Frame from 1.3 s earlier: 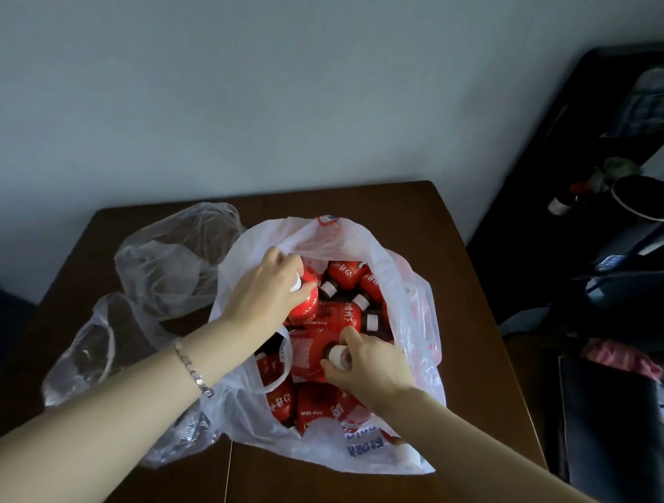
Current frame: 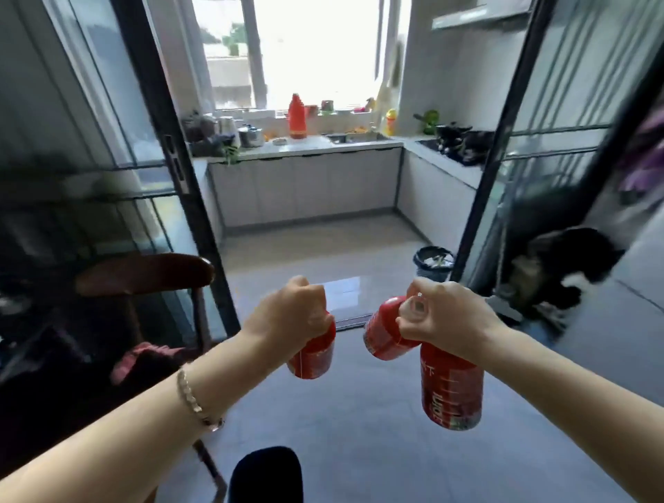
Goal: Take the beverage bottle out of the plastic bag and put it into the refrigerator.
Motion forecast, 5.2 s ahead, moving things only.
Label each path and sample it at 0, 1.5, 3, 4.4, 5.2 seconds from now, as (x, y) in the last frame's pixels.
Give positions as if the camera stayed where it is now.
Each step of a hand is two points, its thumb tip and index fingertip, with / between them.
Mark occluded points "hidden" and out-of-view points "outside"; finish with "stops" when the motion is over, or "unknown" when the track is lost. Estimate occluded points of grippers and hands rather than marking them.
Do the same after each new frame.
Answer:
red juice bottle with white cap: (311, 347) outside outside outside outside
red juice bottle with white cap: (391, 327) outside outside outside outside
red juice bottle with white cap: (451, 382) outside outside outside outside
left hand: (328, 306)/(320, 302) outside outside outside outside
right hand: (397, 316)/(407, 298) outside outside outside outside

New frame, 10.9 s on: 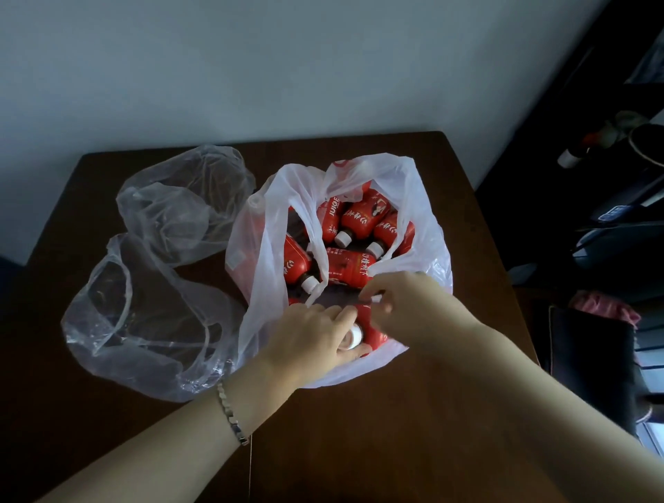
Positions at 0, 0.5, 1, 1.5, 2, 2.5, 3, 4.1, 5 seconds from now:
red juice bottle with white cap: (305, 333) (292, 338) (287, 350) (293, 366) (286, 340) outside hidden hidden hidden
red juice bottle with white cap: (364, 329) (309, 271) (309, 281) (323, 299) (361, 268) hidden hidden hidden hidden
red juice bottle with white cap: (350, 329) (345, 325) (352, 335) (351, 335) (413, 295) hidden hidden hidden hidden
left hand: (365, 343)/(344, 318) (314, 268)/(281, 271) (318, 282)/(288, 272) (331, 309)/(300, 296) (389, 278)/(359, 227) unknown
right hand: (370, 294)/(351, 290) (374, 321)/(370, 304) (364, 325)/(373, 318) (338, 334)/(343, 308) (386, 279)/(417, 275) unknown

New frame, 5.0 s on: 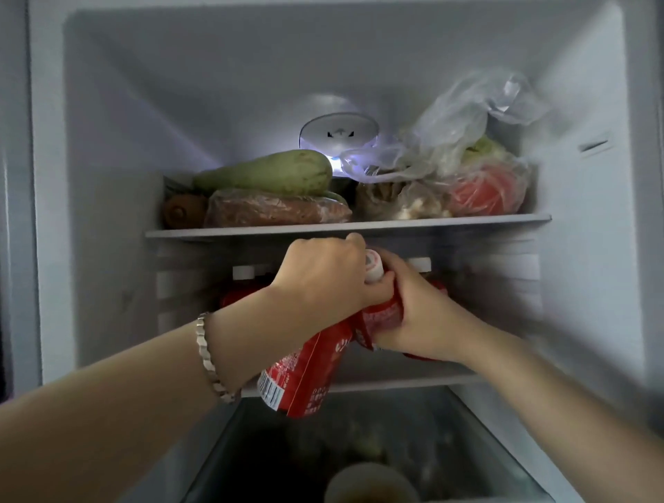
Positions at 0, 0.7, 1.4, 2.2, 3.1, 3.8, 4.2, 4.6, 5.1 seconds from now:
red juice bottle with white cap: (304, 365) (336, 343) (343, 313) (343, 313) hidden hidden hidden hidden hidden
red juice bottle with white cap: (427, 296) (427, 296) (431, 300) (450, 307) hidden hidden hidden hidden hidden
left hand: (395, 265)/(353, 251) (361, 270)/(342, 267) (356, 323)/(360, 279) (331, 336)/(318, 285) unknown
right hand: (360, 335)/(351, 250) (359, 316)/(396, 270) (366, 307)/(410, 274) (380, 358)/(410, 323) unknown

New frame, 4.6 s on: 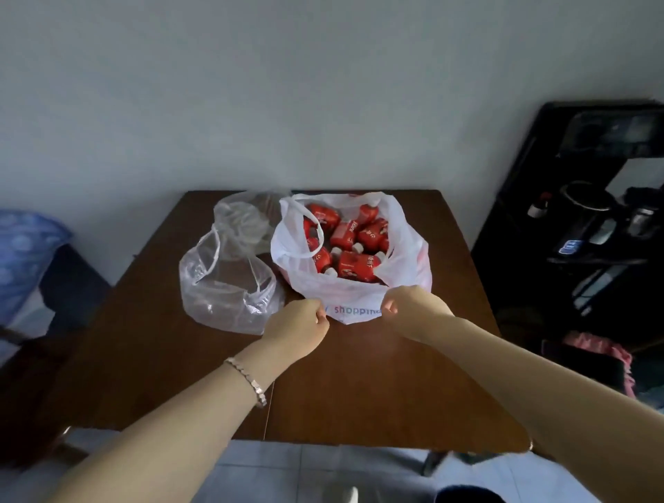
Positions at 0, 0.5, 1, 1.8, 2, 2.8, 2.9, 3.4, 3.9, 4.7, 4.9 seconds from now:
red juice bottle with white cap: hidden hidden (323, 281) (328, 261) hidden hidden hidden hidden (344, 233) hidden hidden
red juice bottle with white cap: (358, 265) (358, 265) (360, 274) (363, 278) (367, 279) (366, 277) (366, 277) (363, 266) (391, 201) hidden hidden
red juice bottle with white cap: hidden hidden (391, 300) hidden hidden hidden hidden (391, 278) (420, 213) hidden hidden
left hand: (319, 311)/(322, 315) (338, 271)/(342, 273) (347, 300)/(356, 296) (370, 285)/(356, 265) (370, 286)/(358, 268) (354, 278)/(350, 261) (356, 278)/(351, 263) (367, 257)/(349, 249) (406, 195)/(390, 172) unknown
right hand: (393, 309)/(385, 306) (360, 273)/(356, 269) (378, 275)/(382, 269) (364, 278)/(358, 273) (367, 277)/(367, 259) (380, 303)/(377, 300) (379, 301)/(376, 296) (387, 274)/(399, 273) (415, 201)/(435, 197) unknown

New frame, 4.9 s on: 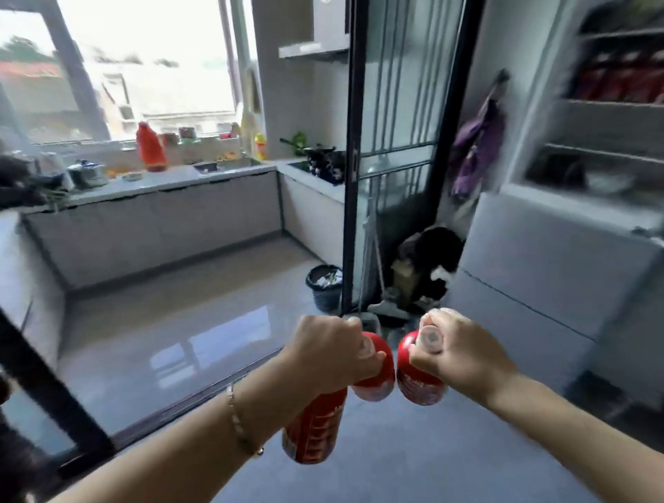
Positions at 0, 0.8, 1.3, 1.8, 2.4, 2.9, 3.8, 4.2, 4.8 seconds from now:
red juice bottle with white cap: (313, 422) (506, 164) (555, 132) (565, 128) (567, 121) (572, 119) stops
red juice bottle with white cap: (371, 366) (544, 162) (586, 127) (595, 123) (593, 126) (592, 130) (597, 133) stops
red juice bottle with white cap: (421, 367) (573, 168) (616, 133) (618, 130) (618, 119) (618, 119) (624, 126) (624, 127) (620, 131)
left hand: (387, 338)/(354, 334) (564, 145)/(545, 142) (602, 111)/(589, 108) (609, 111)/(597, 104) (612, 103)/(592, 106) (590, 97)/(583, 107) (586, 129)/(589, 116) (573, 138)/(584, 113) (564, 138)/(562, 144)
right hand: (405, 345)/(425, 344) (574, 160)/(587, 162) (628, 114)/(632, 125) (627, 109)/(637, 117) (576, 132)/(599, 117) (577, 129)/(606, 116) (587, 131)/(617, 119) (583, 137)/(621, 116) (577, 143)/(577, 137)

